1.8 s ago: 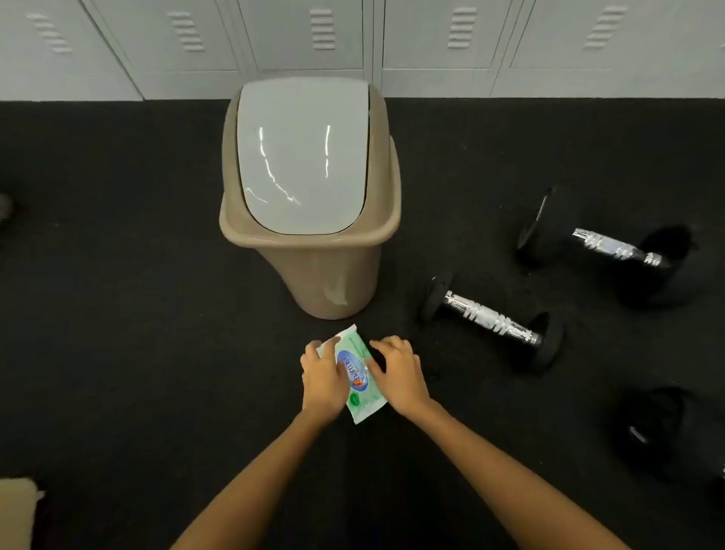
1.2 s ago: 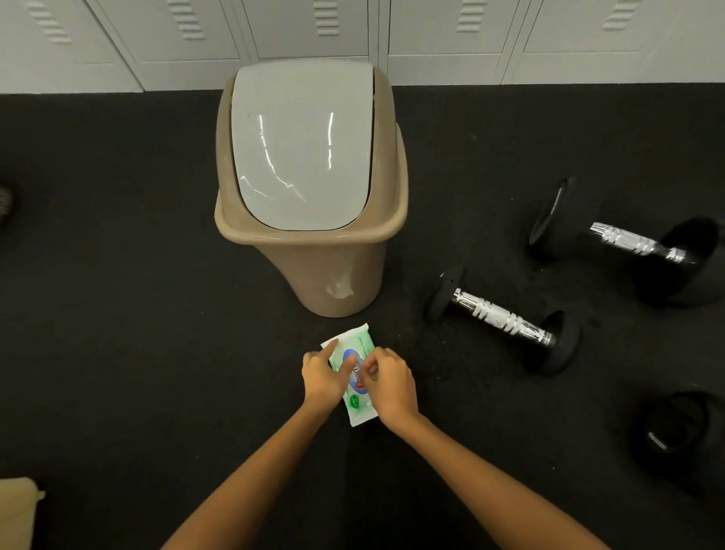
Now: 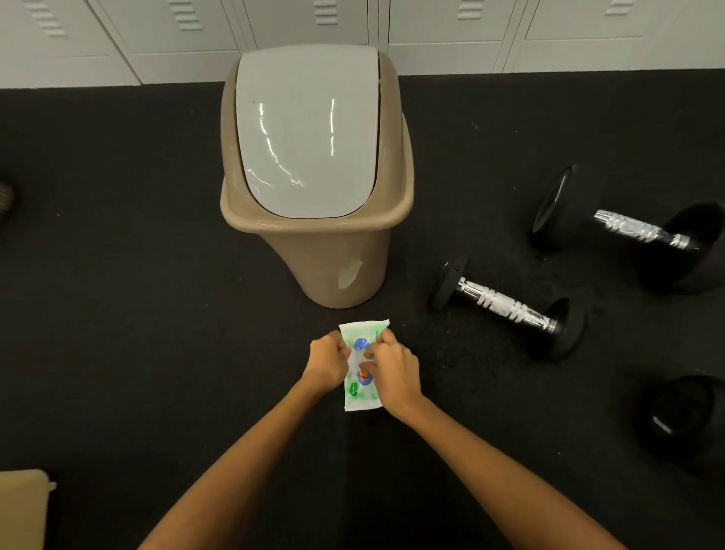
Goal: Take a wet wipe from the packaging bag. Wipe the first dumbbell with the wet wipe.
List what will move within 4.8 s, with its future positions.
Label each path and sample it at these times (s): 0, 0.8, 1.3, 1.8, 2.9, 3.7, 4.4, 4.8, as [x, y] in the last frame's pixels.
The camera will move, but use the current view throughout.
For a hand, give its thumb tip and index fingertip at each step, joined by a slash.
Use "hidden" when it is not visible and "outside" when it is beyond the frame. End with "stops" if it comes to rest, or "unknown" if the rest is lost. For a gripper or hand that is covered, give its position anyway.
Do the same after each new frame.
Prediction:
green wet wipe packet: [364, 365] [367, 364] [368, 366] [373, 348] [372, 371] [378, 366] stops
white wet wipe: hidden hidden [368, 355] [379, 337] [390, 326] [482, 305] [527, 357] [521, 315]
left hand: [344, 350]/[348, 352] [349, 349]/[345, 348] [351, 348]/[347, 348] [350, 342]/[346, 341] [365, 336]/[363, 319] [483, 295]/[482, 292] [531, 334]/[532, 314] [509, 288]/[513, 298]
right hand: [362, 361]/[367, 348] [376, 348]/[375, 344] [363, 354]/[373, 354] [384, 331]/[383, 334] [401, 293]/[396, 295] [515, 304]/[511, 287] [521, 317]/[514, 286] [542, 328]/[521, 319]

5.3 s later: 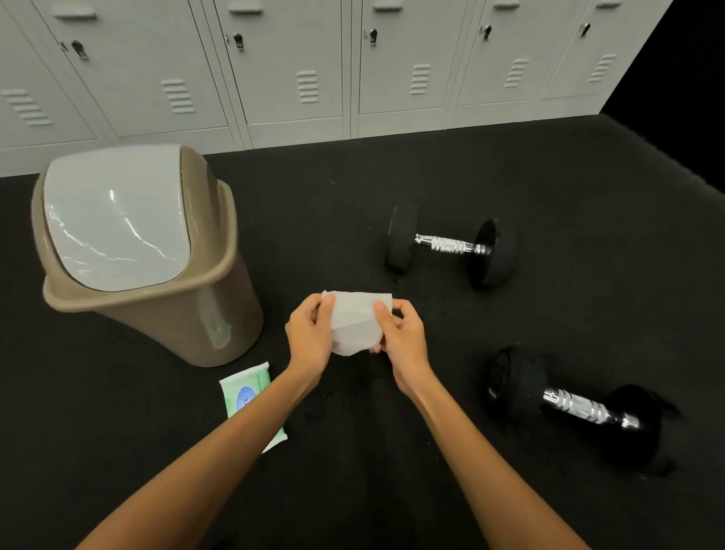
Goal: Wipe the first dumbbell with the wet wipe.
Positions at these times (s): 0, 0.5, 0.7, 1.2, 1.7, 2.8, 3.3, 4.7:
white wet wipe: [356, 321] [371, 315] [372, 324] [340, 316] [322, 306] [330, 320] [353, 313] [351, 320]
left hand: [330, 294]/[340, 306] [352, 299]/[361, 306] [354, 313]/[354, 302] [339, 304]/[346, 300] [311, 282]/[305, 266] [318, 340]/[326, 281] stops
right hand: [379, 302]/[376, 305] [380, 310]/[396, 297] [378, 326]/[387, 297] [345, 316]/[345, 298] [325, 312]/[321, 291] [337, 326]/[329, 303] [361, 323]/[358, 300] [356, 339]/[354, 309]

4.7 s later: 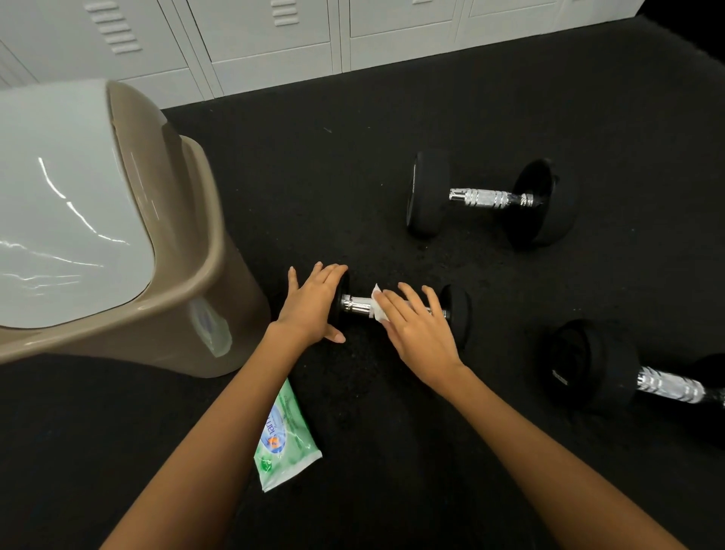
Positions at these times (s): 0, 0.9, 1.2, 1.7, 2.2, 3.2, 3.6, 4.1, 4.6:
white wet wipe: [379, 304] [372, 308] [380, 310] [368, 308] [357, 306] [370, 312] [357, 307] [376, 304] [353, 308]
right hand: [387, 326]/[382, 291] [387, 341]/[356, 308] [369, 342]/[362, 303] [366, 288]/[372, 302] [360, 333]/[353, 285] [399, 333]/[368, 291] [376, 324]/[354, 281] [387, 300]/[388, 301] [363, 324]/[354, 280]

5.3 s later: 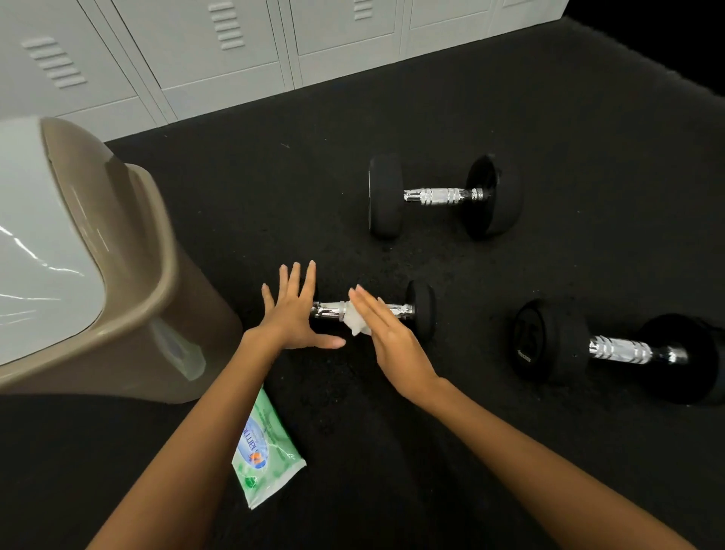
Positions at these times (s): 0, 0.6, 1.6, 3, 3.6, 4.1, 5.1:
white wet wipe: [358, 318] [360, 314] [376, 319] [399, 317] stops
left hand: [341, 340]/[311, 260] [365, 298]/[366, 283] [367, 318]/[375, 289] [390, 308]/[388, 299] [390, 314]/[379, 304] [388, 315]/[390, 298] [384, 323]/[402, 288]
right hand: [375, 331]/[357, 287] [390, 305]/[396, 271] [423, 292]/[420, 274] stops

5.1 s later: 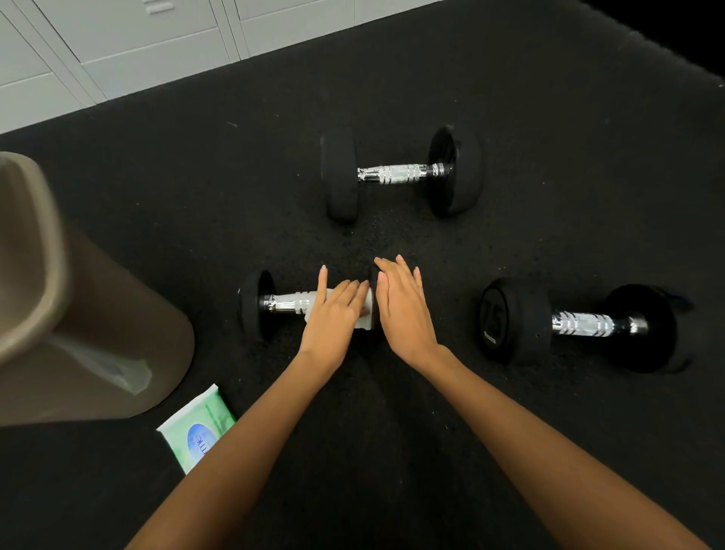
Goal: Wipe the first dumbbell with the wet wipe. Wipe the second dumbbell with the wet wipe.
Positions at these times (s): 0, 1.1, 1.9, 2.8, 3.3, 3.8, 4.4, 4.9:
white wet wipe: [358, 308] [335, 309] [328, 307] [357, 326] [327, 299] [300, 293] [317, 263] [340, 282]
left hand: [345, 313]/[362, 275] [328, 309]/[329, 283] [302, 317]/[315, 289] [332, 349]/[363, 308] [353, 304]/[366, 266] [287, 308]/[297, 276] [298, 243]/[317, 243] [321, 252]/[349, 253]
right hand: [385, 276]/[379, 258] [386, 276]/[380, 258] [385, 276]/[379, 258] [386, 274]/[379, 258] [386, 275]/[378, 259] [384, 274]/[378, 258] [379, 266]/[379, 250] [343, 262]/[347, 259]

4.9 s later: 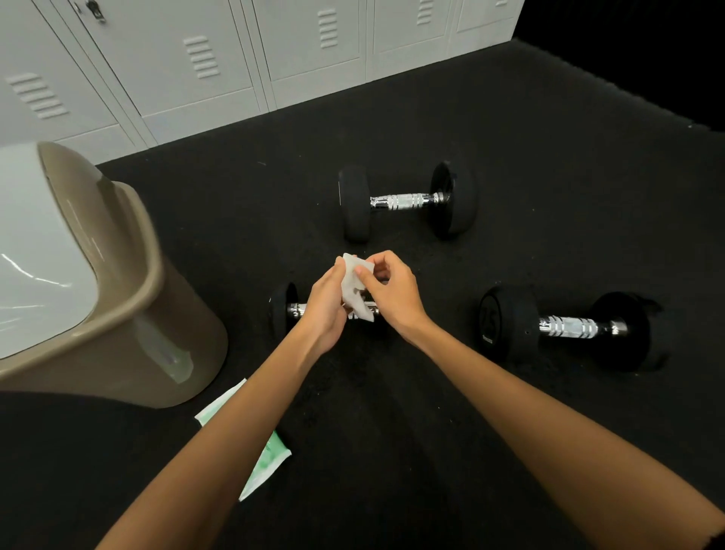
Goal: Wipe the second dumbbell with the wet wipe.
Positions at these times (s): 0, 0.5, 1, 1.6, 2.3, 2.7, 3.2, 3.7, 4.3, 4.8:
white wet wipe: [357, 286] [382, 285] [399, 286] [410, 280] [390, 245] [397, 205] [398, 159] [389, 193] [402, 194] [398, 191]
left hand: [342, 260]/[364, 263] [368, 278]/[368, 275] [392, 282]/[382, 266] [398, 278]/[388, 239] [375, 236]/[380, 236] [383, 195]/[382, 190] [397, 150]/[395, 150] [367, 178]/[358, 159] [365, 181]/[359, 160] [382, 198]/[361, 159]
right hand: [360, 268]/[363, 267] [389, 264]/[386, 263] [420, 268]/[409, 277] [423, 267]/[439, 259] [403, 236]/[409, 242] [413, 191]/[416, 170] [415, 162]/[404, 156] [401, 194]/[390, 179] [391, 208]/[377, 187] [384, 202]/[375, 198]

